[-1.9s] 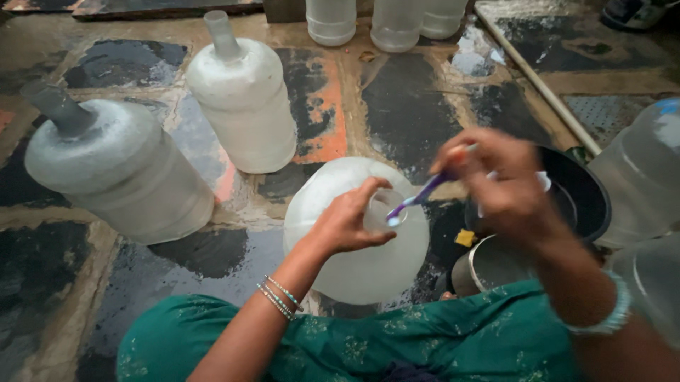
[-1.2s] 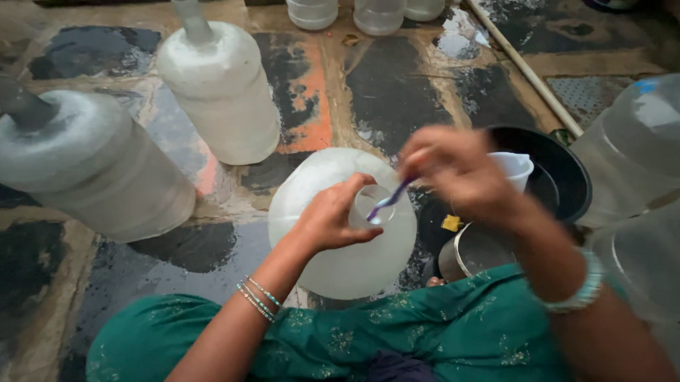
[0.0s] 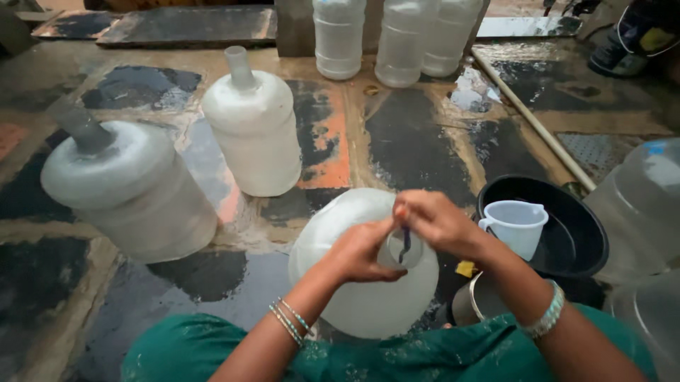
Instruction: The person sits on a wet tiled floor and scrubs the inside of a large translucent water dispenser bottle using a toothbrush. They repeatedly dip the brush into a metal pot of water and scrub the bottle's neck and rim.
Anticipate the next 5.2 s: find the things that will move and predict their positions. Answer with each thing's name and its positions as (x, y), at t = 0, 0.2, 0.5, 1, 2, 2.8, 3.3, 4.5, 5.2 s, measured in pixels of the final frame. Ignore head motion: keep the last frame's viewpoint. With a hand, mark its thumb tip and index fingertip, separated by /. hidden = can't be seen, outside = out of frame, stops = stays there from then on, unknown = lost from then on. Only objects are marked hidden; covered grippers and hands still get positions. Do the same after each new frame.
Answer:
purple toothbrush: (406, 240) (402, 223) (395, 222) (399, 247) (403, 263) (397, 243) (397, 271) (403, 274) (430, 228)
left hand: (400, 273)/(403, 224) (401, 265)/(396, 222) (394, 256)/(390, 213) (399, 276)/(398, 232) (382, 289)/(402, 250) (385, 279)/(395, 233) (386, 299)/(405, 261) (382, 295)/(402, 257) (394, 271)/(394, 226)
right hand: (399, 212)/(403, 221) (414, 192)/(406, 207) (425, 192)/(409, 204) (390, 230)/(388, 226) (402, 248)/(396, 249) (429, 215)/(412, 228) (402, 262)/(406, 259) (399, 266)/(397, 260) (467, 194)/(447, 209)

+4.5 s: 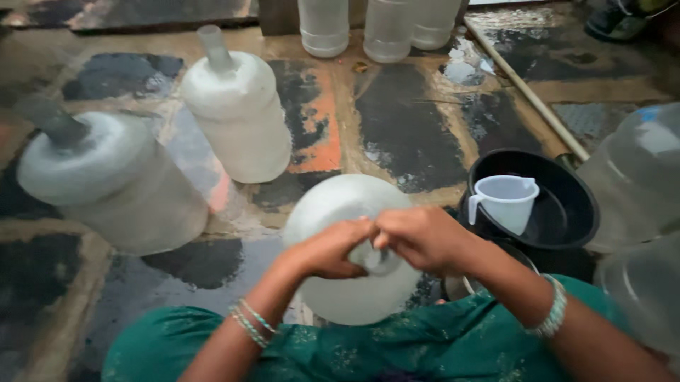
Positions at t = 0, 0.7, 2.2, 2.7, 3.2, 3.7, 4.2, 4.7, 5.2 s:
purple toothbrush: (382, 251) (410, 204) (406, 197) (418, 193) (420, 198) (399, 210) (393, 217) (399, 225) (395, 216)
left hand: (365, 273)/(384, 235) (376, 249)/(376, 204) (380, 237)/(372, 195) (386, 243)/(379, 201) (382, 246)/(378, 204) (386, 250)/(380, 200) (382, 242)/(375, 198) (384, 253)/(398, 208) (398, 237)/(385, 199)
right hand: (379, 244)/(377, 238) (448, 167)/(427, 184) (450, 158)/(429, 171) (459, 149)/(439, 164) (468, 152)/(447, 167) (435, 172)/(418, 189) (415, 188)/(401, 201) (421, 192)/(408, 204) (414, 186)/(403, 196)

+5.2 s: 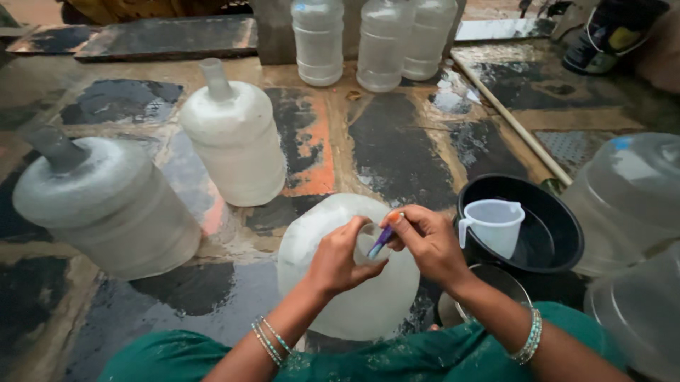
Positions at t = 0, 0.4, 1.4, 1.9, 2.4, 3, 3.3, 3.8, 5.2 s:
purple toothbrush: (380, 242) (393, 235) (395, 236) (377, 241) (367, 233) (359, 232) (379, 214) (394, 217) (387, 224)
large translucent water bottle: (348, 267) (333, 278) (338, 270) (336, 265) (334, 262) (324, 269) (326, 267) (337, 268) (340, 267)
left hand: (384, 262)/(371, 225) (371, 278)/(373, 232) (369, 270)/(375, 230) (374, 264)/(369, 214) (374, 260)/(368, 211) (365, 262)/(366, 207) (362, 260)/(363, 214) (364, 270)/(369, 223) (382, 264)/(377, 221)
right hand: (397, 212)/(387, 222) (427, 208)/(408, 216) (432, 200)/(418, 214) (398, 213)/(394, 227) (377, 199)/(374, 209) (363, 195)/(361, 208) (411, 183)/(397, 196) (422, 177)/(405, 191) (410, 187)/(399, 202)

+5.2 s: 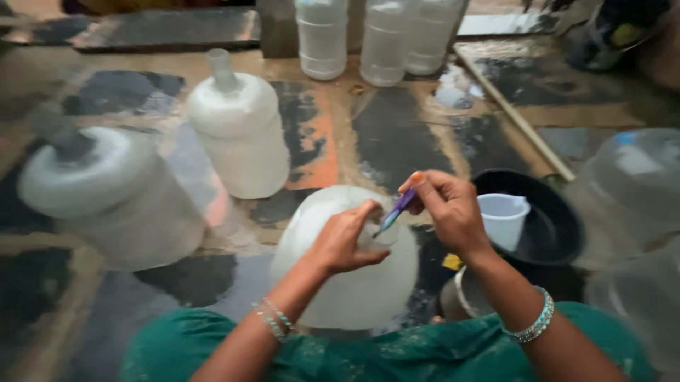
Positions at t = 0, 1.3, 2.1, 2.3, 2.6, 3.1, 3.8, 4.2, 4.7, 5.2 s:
purple toothbrush: (393, 214) (389, 226) (396, 225) (382, 233) (390, 227) (379, 226) (400, 225) (392, 225) (391, 232) (381, 236)
large translucent water bottle: (344, 258) (331, 255) (318, 254) (323, 256) (318, 253) (317, 254) (336, 260) stops
left hand: (387, 255)/(382, 211) (373, 261)/(371, 221) (360, 264)/(369, 223) (363, 266)/(373, 222) (356, 262)/(366, 221) (355, 261)/(361, 220) (369, 267)/(378, 216) (362, 267)/(381, 222) stops
right hand: (418, 177)/(406, 192) (419, 195)/(403, 207) (439, 193)/(425, 205) (410, 200)/(399, 213) (430, 195)/(416, 209) (410, 197)/(398, 207) (431, 188)/(419, 197) (425, 193)/(410, 201) (426, 207)/(412, 215) (412, 211)/(398, 217)

